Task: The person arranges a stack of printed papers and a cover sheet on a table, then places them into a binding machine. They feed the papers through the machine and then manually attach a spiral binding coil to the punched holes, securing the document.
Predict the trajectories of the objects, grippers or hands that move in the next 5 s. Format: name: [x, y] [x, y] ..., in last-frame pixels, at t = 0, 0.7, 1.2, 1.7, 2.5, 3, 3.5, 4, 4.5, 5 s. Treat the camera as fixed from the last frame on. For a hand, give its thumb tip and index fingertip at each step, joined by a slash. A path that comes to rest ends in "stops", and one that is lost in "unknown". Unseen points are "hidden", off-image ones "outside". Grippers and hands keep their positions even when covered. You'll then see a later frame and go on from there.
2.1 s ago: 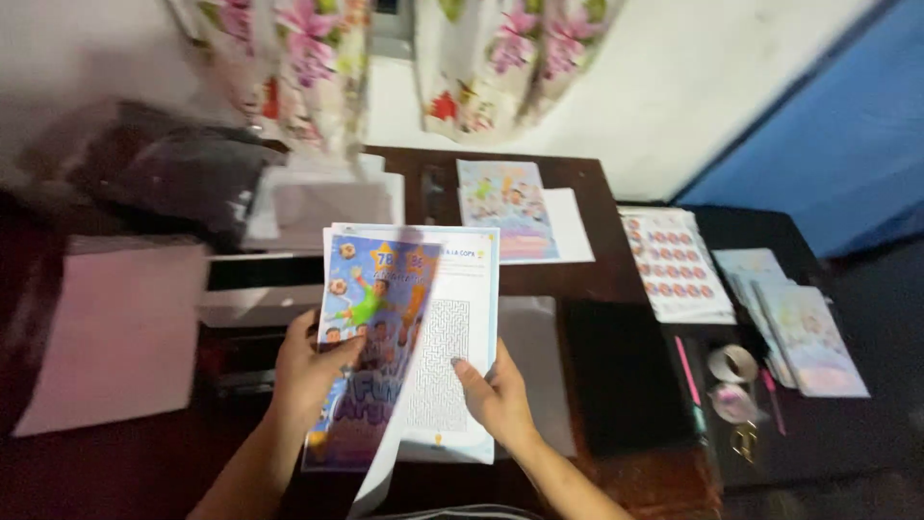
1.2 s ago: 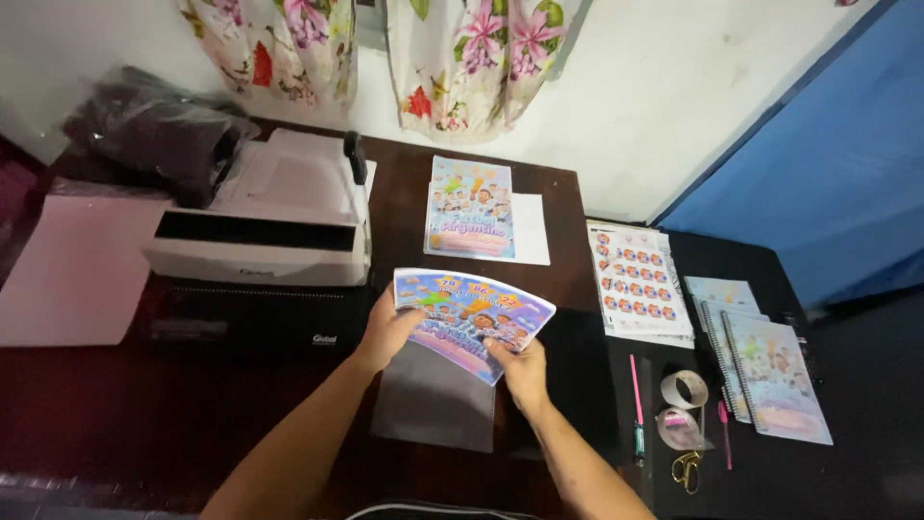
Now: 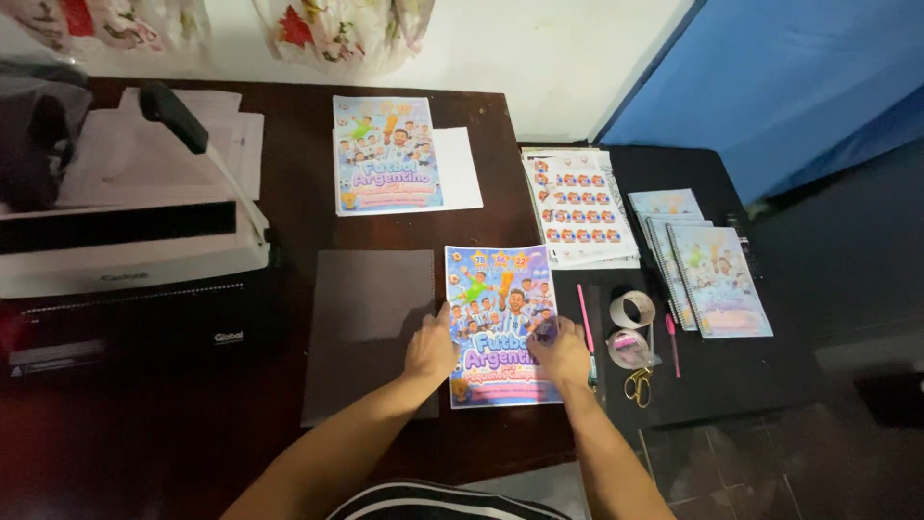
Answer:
stack of printed activity sheets: [501, 326] [469, 308] stops
batch of sheets with colorful football cover: [501, 326] [498, 319] [498, 319] [499, 318] [535, 254] [287, 275] [216, 264] [222, 291] [206, 333] [196, 310]
left hand: [453, 345]/[446, 303] [474, 356]/[476, 339] [473, 357]/[476, 338] [473, 358]/[475, 339] [433, 347]/[420, 317] [175, 294]/[175, 281] [118, 277]/[113, 268] [140, 315]/[134, 293] [149, 345]/[130, 305] [128, 315]/[110, 280]
right hand: [529, 340]/[556, 323] [536, 337]/[559, 326] [536, 335]/[560, 325] [541, 329]/[563, 320] [550, 311]/[551, 296] [404, 280]/[411, 243] [297, 280]/[295, 263] [300, 312]/[310, 297] [273, 325]/[293, 290] [270, 307]/[284, 274]

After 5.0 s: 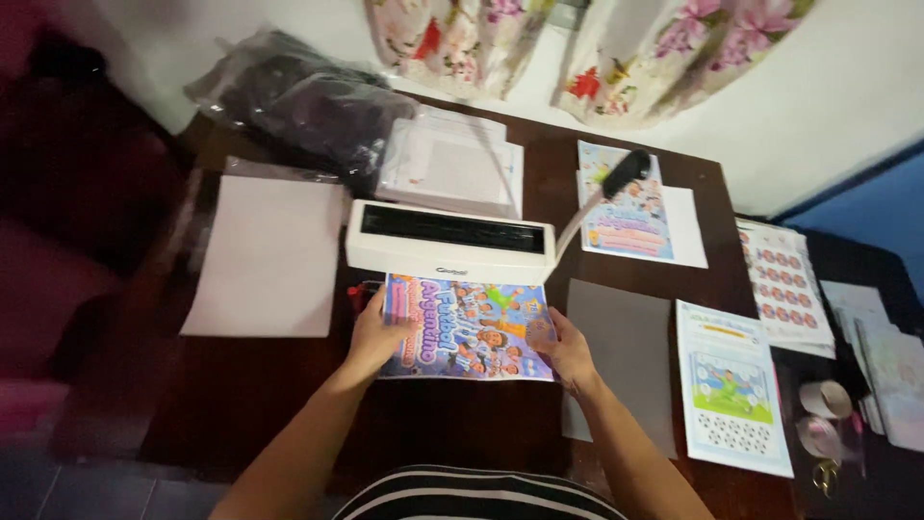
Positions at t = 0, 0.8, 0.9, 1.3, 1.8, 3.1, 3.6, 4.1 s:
batch of sheets with colorful football cover: [465, 329] [444, 328] [444, 325] [438, 327] [438, 337] [435, 334] [438, 337] [536, 323]
binding machine lever with black handle: [616, 182] [616, 182] [616, 182] [616, 182] [616, 182] [611, 304] [624, 192] [624, 192]
left hand: [417, 323]/[400, 289] [389, 383]/[367, 333] [399, 387]/[379, 329] [450, 363]/[452, 323] [439, 367]/[448, 331] [438, 371]/[446, 332] [437, 376]/[447, 340] [497, 357]/[491, 336]
right hand: [528, 340]/[532, 311] [504, 341]/[524, 311] [503, 340]/[521, 310] [499, 339]/[526, 308] [641, 171]/[657, 157] [599, 318]/[611, 280] [617, 287]/[665, 237] [718, 480]/[733, 451]

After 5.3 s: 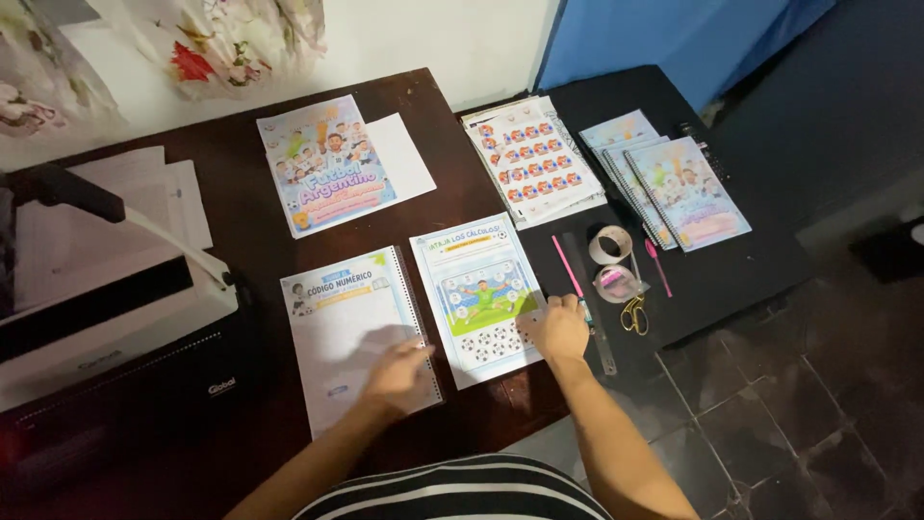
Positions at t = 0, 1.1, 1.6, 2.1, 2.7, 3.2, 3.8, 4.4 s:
batch of sheets with goalkeeper and shoe pages: [481, 298] [482, 295] [493, 277] [403, 288] [125, 359] [136, 348] [164, 390] [144, 382]
left hand: [425, 375]/[427, 340] [457, 344]/[446, 317] [449, 342]/[423, 316] [310, 346]/[306, 309] [67, 395]/[56, 367] [103, 379]/[91, 364] [140, 428]/[109, 398] [114, 429]/[79, 411]
right hand: [520, 322]/[550, 307] [524, 321]/[549, 300] [539, 306]/[546, 297] [382, 344]/[392, 311] [289, 315]/[283, 287] [275, 324]/[279, 319] [287, 346]/[305, 313] [275, 336]/[291, 305]

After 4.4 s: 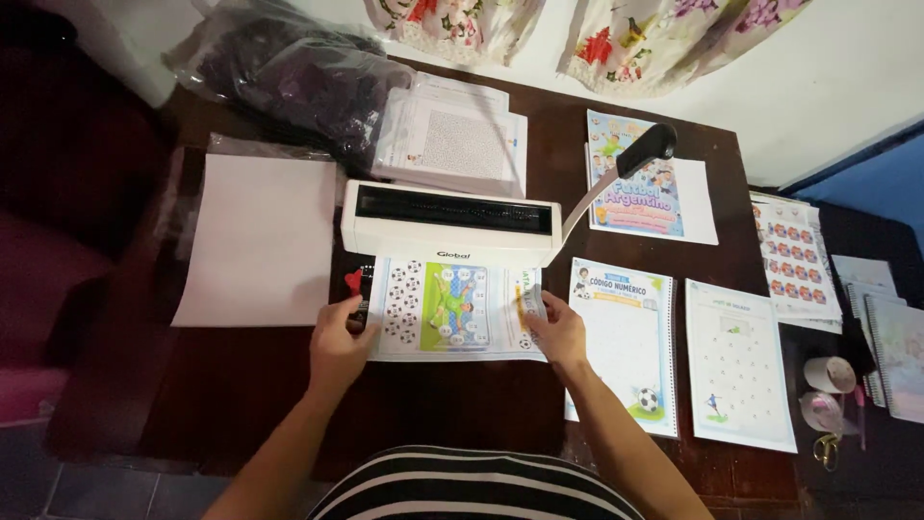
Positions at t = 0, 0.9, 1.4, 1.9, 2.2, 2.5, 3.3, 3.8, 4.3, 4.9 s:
batch of sheets with goalkeeper and shoe pages: [455, 309] [500, 311] [459, 305] [443, 304] [443, 305] [442, 307] [437, 311] [441, 317] [497, 361] [583, 331]
binding machine lever with black handle: [637, 156] [637, 156] [637, 156] [637, 156] [637, 156] [637, 156] [581, 343] [628, 145] [618, 167] [618, 167]
left hand: [381, 329]/[360, 299] [428, 365]/[445, 343] [384, 349]/[399, 326] [369, 347]/[382, 324] [406, 340]/[415, 313] [422, 338]/[432, 310] [413, 339]/[424, 312] [413, 344]/[427, 318] [446, 391]/[464, 368] [551, 354]/[546, 343]
right hand: [528, 316]/[541, 294] [568, 312]/[575, 294] [529, 311]/[537, 290] [515, 309]/[529, 286] [512, 310]/[529, 286] [511, 311]/[527, 287] [577, 366]/[570, 352] [615, 118]/[622, 123] [733, 328]/[740, 308] [802, 444]/[805, 442]

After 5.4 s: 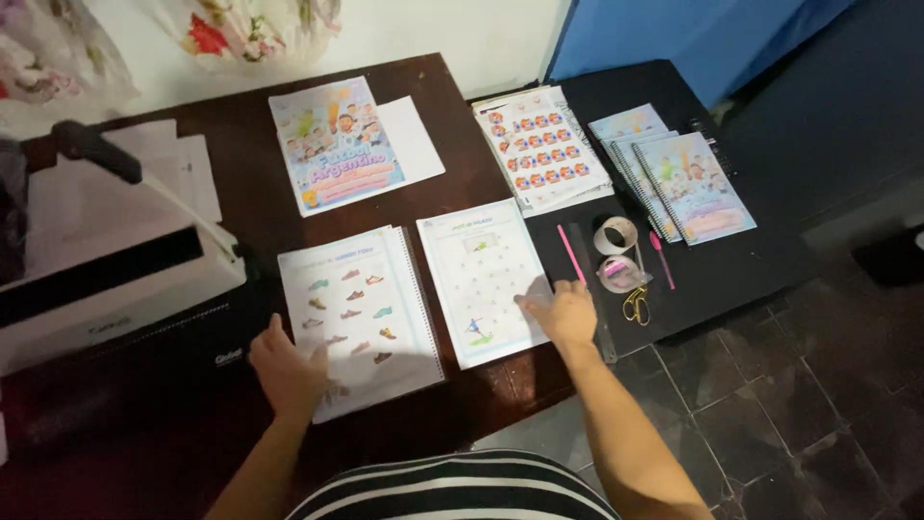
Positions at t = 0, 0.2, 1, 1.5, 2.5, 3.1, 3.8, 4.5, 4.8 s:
left hand: [326, 345]/[284, 317] [422, 346]/[409, 320] [459, 316]/[449, 316] [464, 314]/[452, 301] [465, 316]/[453, 300] [465, 313]/[458, 300] stops

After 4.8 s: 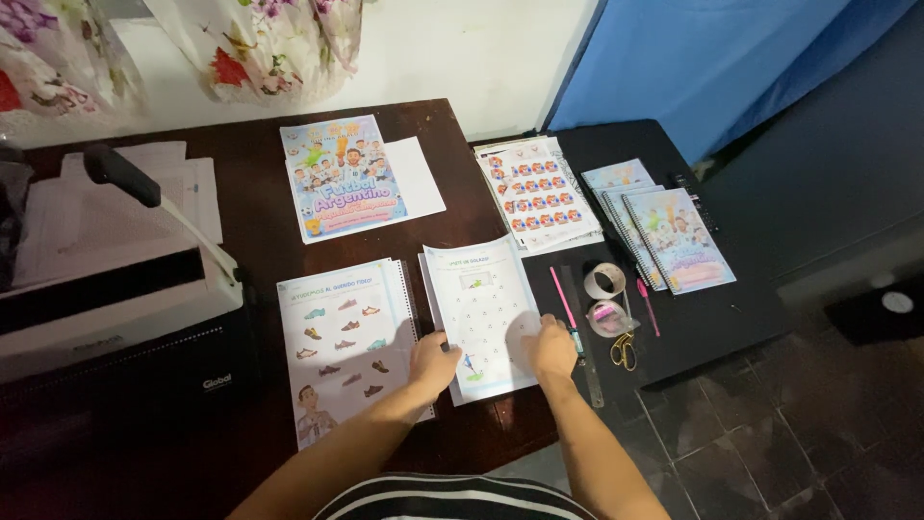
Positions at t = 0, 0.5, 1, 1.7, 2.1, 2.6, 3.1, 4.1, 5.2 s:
batch of sheets with number puzzle page: [485, 316] [503, 290] [285, 304] [189, 303] [194, 312] [200, 362] [200, 393] [145, 385] [136, 391]
binding machine lever with black handle: [136, 182] [136, 182] [136, 182] [136, 182] [136, 182] [136, 182] [136, 182] [136, 182] [188, 339]
left hand: [458, 349]/[455, 340] [428, 366]/[402, 345] [180, 348]/[175, 327] [107, 348]/[95, 332] [108, 348]/[97, 329] [120, 417]/[109, 398] [123, 450]/[107, 413] [135, 444]/[119, 397] [118, 435]/[122, 399]
right hand: [528, 338]/[544, 325] [539, 331]/[545, 320] [411, 314]/[420, 272] [251, 319]/[257, 299] [256, 321]/[261, 304] [273, 365]/[296, 340] [271, 372]/[309, 330] [223, 363]/[238, 339] [227, 357]/[237, 315]

